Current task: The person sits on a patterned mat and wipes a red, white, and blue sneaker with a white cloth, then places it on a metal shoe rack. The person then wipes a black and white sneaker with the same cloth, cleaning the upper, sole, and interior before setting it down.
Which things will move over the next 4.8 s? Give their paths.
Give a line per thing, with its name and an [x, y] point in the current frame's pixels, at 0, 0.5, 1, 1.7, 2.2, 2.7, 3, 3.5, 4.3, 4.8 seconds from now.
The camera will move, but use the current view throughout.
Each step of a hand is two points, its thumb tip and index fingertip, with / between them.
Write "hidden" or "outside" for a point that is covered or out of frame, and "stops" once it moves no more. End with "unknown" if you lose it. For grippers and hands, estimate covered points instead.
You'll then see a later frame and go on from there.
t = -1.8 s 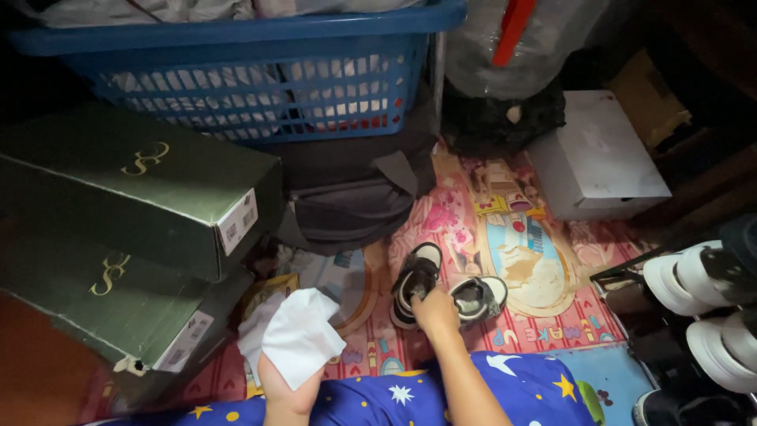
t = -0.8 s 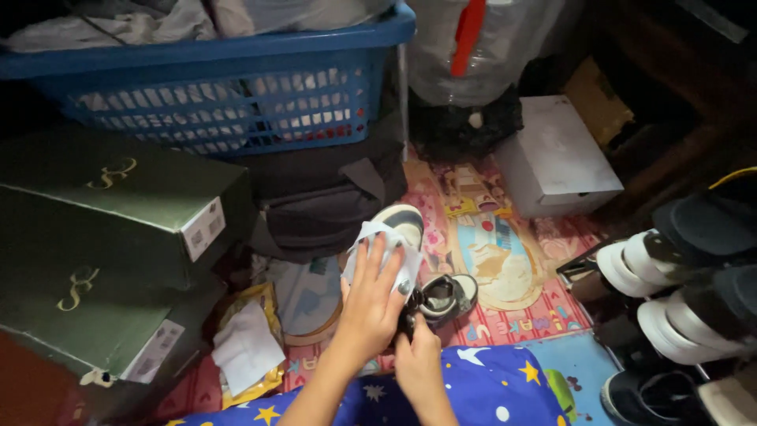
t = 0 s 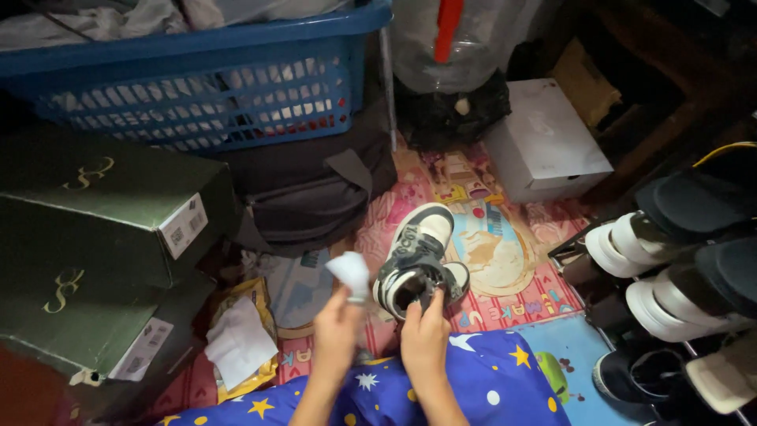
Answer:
black and white sneaker: [414, 260] [406, 276] [399, 272] [387, 260] [392, 270] [396, 280] [400, 285] [387, 291] [388, 277] [383, 268]
white wiping cloth: [349, 275] [346, 258] [300, 257] [362, 287] [309, 280] [345, 300] [351, 297] [326, 284] [344, 274] [254, 293]
left hand: [352, 306]/[356, 295] [349, 281]/[352, 269] [306, 292]/[311, 283] [367, 311]/[368, 299] [295, 308]/[293, 298] [329, 319]/[336, 298] [354, 305]/[325, 278] [321, 285]/[338, 293] [357, 308]/[366, 292] [237, 278]/[250, 273]
right hand: [416, 300]/[433, 278] [468, 280]/[463, 260] [429, 257]/[428, 244] [433, 258]/[394, 245] [435, 270]/[401, 258] [437, 275]/[413, 257] [435, 285]/[409, 263] [428, 288]/[404, 268] [399, 270]/[375, 268] [424, 264]/[398, 262]

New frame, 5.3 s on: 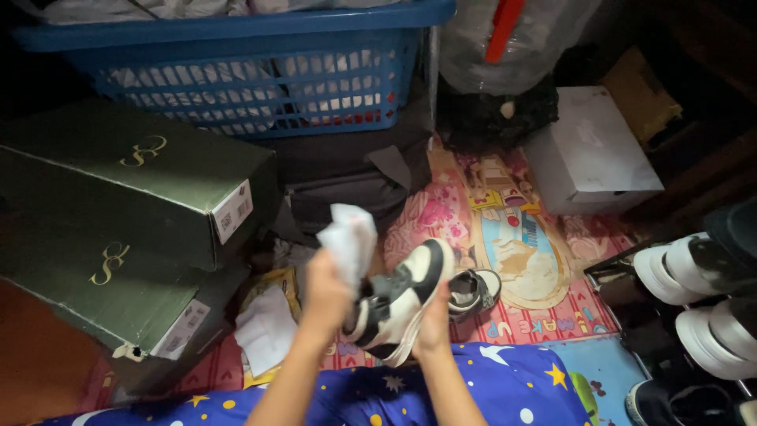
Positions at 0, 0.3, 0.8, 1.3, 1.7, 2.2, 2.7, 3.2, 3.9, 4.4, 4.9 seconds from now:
black and white sneaker: [402, 301] [397, 313] [416, 314] [410, 328] [416, 325] [392, 349] [400, 328] [396, 351] [412, 306] [374, 287] [384, 293]
white wiping cloth: [349, 241] [428, 255] [347, 230] [402, 276] [349, 260] [410, 283] [346, 241] [414, 300] [343, 293] [351, 301] [331, 291]
left hand: [343, 259]/[344, 242] [409, 244]/[409, 244] [341, 220]/[364, 210] [397, 279]/[408, 225] [336, 241]/[350, 219] [401, 265]/[406, 232] [327, 228]/[342, 222] [410, 288]/[433, 259] [320, 284]/[338, 260] [358, 307]/[355, 291] [333, 300]/[334, 286]
right hand: [446, 279]/[413, 264] [418, 302]/[409, 291] [466, 266]/[393, 272] [451, 272]/[396, 273] [452, 264]/[379, 284] [417, 291]/[402, 278] [443, 282]/[398, 284] [439, 284]/[405, 283] [457, 277]/[404, 277] [402, 303]/[426, 287] [387, 324]/[413, 294]

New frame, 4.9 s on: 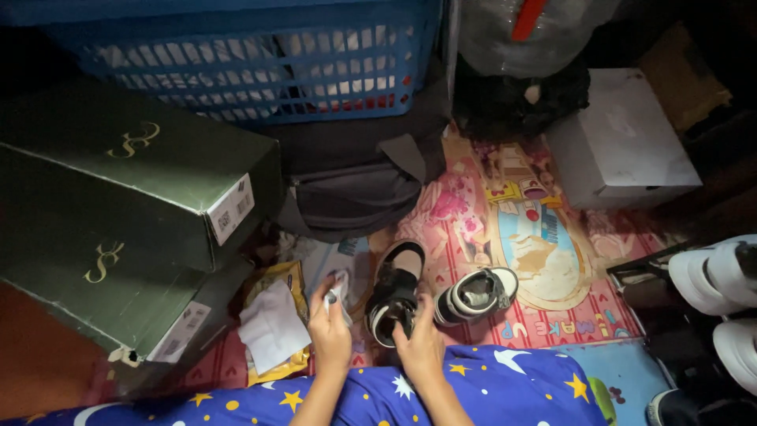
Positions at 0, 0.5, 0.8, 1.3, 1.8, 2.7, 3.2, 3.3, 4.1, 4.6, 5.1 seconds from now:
black and white sneaker: [395, 291] [384, 281] [378, 283] [384, 290] [395, 285] [414, 294] [405, 303] [404, 306] [405, 304] [395, 290] [394, 298]
white wiping cloth: [338, 290] [390, 309] [381, 304] [339, 298] [396, 325] [396, 332] [395, 335] [396, 335] [392, 333] [389, 320] [386, 308]
left hand: [341, 300]/[342, 284] [389, 333]/[399, 307] [372, 330]/[378, 303] [335, 312]/[332, 297] [404, 328]/[398, 311] [422, 351]/[422, 332] [423, 350]/[424, 352] [424, 352]/[424, 353] [420, 346]/[420, 350] [396, 320]/[392, 320] [391, 346]/[396, 331]
right hand: [397, 324]/[426, 293] [401, 327]/[416, 309] [395, 328]/[411, 308] [391, 325]/[407, 307] [395, 327]/[410, 308] [389, 314]/[399, 306] [396, 302]/[403, 302] [401, 300]/[410, 296] [417, 294]/[422, 298] [458, 277]/[450, 280] [410, 317]/[429, 304]

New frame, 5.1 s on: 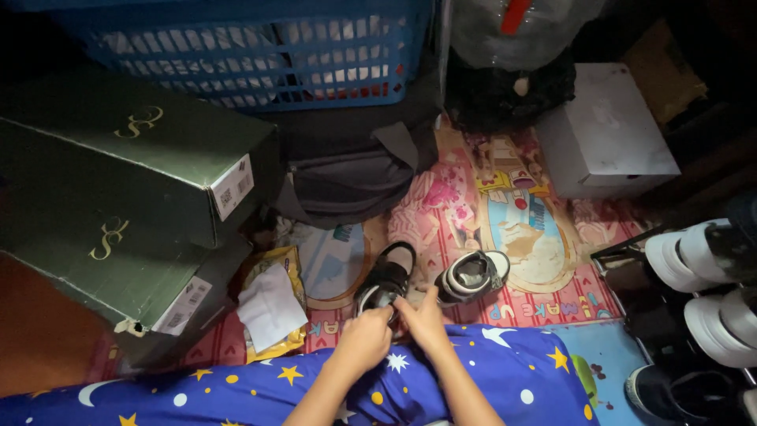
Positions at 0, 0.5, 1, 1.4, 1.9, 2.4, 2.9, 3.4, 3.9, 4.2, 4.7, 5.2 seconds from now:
black and white sneaker: [386, 282] [392, 293] [386, 287] [388, 283] [380, 280] [414, 250] [425, 241] [454, 245] [425, 261] [431, 262] [444, 267] [425, 272]
white wiping cloth: [377, 290] [373, 276] hidden hidden hidden hidden [405, 276] [299, 255] [371, 315] [372, 304] [383, 318] [336, 268]
left hand: [382, 326]/[387, 313] [364, 297]/[364, 285] [402, 319]/[387, 314] [413, 298]/[407, 305] [379, 277]/[386, 293] [412, 303]/[409, 290] [413, 311]/[407, 297] [240, 270]/[289, 238] [376, 269]/[384, 279] [349, 276]/[367, 273] [384, 291]/[365, 282] [316, 269]/[291, 260]
right hand: [400, 300]/[420, 289] [399, 306]/[405, 291] [398, 316]/[404, 293] [401, 309]/[409, 288] [410, 292]/[420, 280] [437, 251]/[409, 251] [465, 245]/[416, 230] [491, 246]/[442, 222] [451, 268]/[449, 252] [442, 295]/[439, 274] [468, 287]/[452, 262] [466, 277]/[418, 255]

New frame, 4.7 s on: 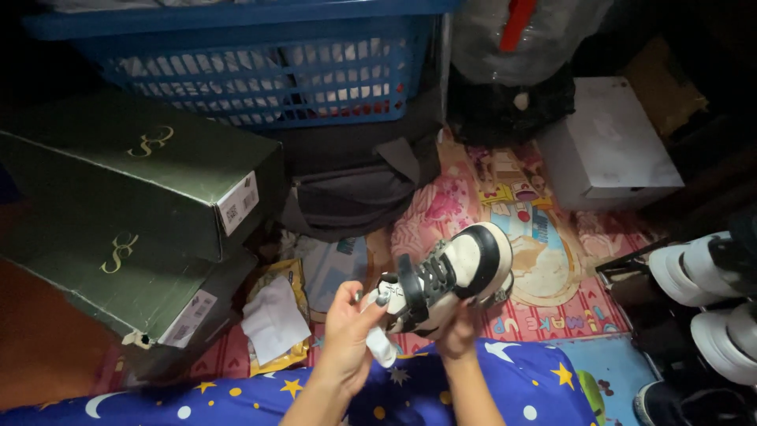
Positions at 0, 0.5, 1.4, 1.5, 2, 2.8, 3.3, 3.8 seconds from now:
black and white sneaker: [444, 279] [424, 285] [415, 281] [415, 277] [403, 269] [420, 266] [404, 265] [402, 267]
white wiping cloth: [381, 331] [333, 282] [391, 341] [393, 342] hidden hidden hidden hidden
left hand: [382, 305]/[364, 295] [313, 283]/[290, 274] [385, 358]/[401, 360] [385, 350]/[410, 351] [414, 327]/[413, 329] [434, 303]/[434, 303] [434, 296]/[438, 290] [410, 323]/[414, 319]
right hand: [468, 300]/[452, 275] [464, 290]/[417, 268] [451, 282]/[407, 274] [449, 277]/[407, 271] [433, 271]/[399, 276] [436, 264]/[423, 255] [415, 267]/[413, 236] [416, 253]/[407, 236]

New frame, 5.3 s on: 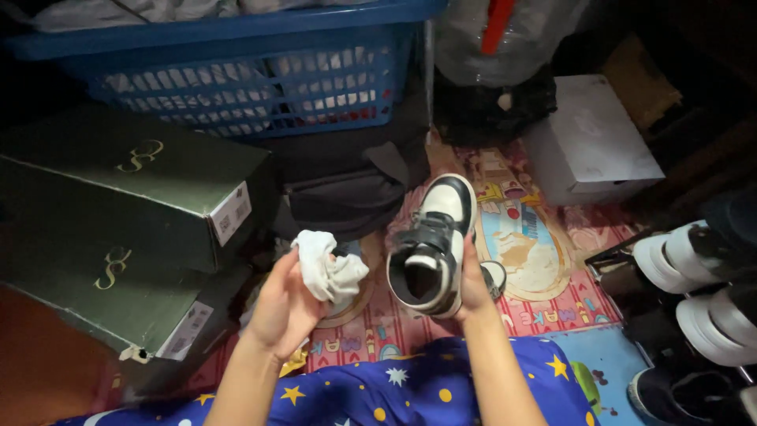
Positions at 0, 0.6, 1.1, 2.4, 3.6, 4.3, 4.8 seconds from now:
black and white sneaker: [433, 246] [443, 270] [427, 260] [375, 314] [457, 299] [430, 272] [447, 233]
white wiping cloth: [328, 267] [292, 275] [410, 281] [387, 240] [337, 241] [372, 290] [403, 245]
left hand: [294, 255]/[336, 253] [259, 277]/[289, 248] [406, 299]/[406, 289] [377, 218]/[386, 232] [309, 230]/[339, 214] [378, 320]/[392, 309] [400, 292]/[404, 259]
right hand: [471, 233]/[425, 233] [462, 264]/[414, 251] [463, 279]/[410, 265] [396, 307]/[393, 278] [444, 279]/[399, 278] [477, 261]/[439, 242] [446, 257]/[471, 233]

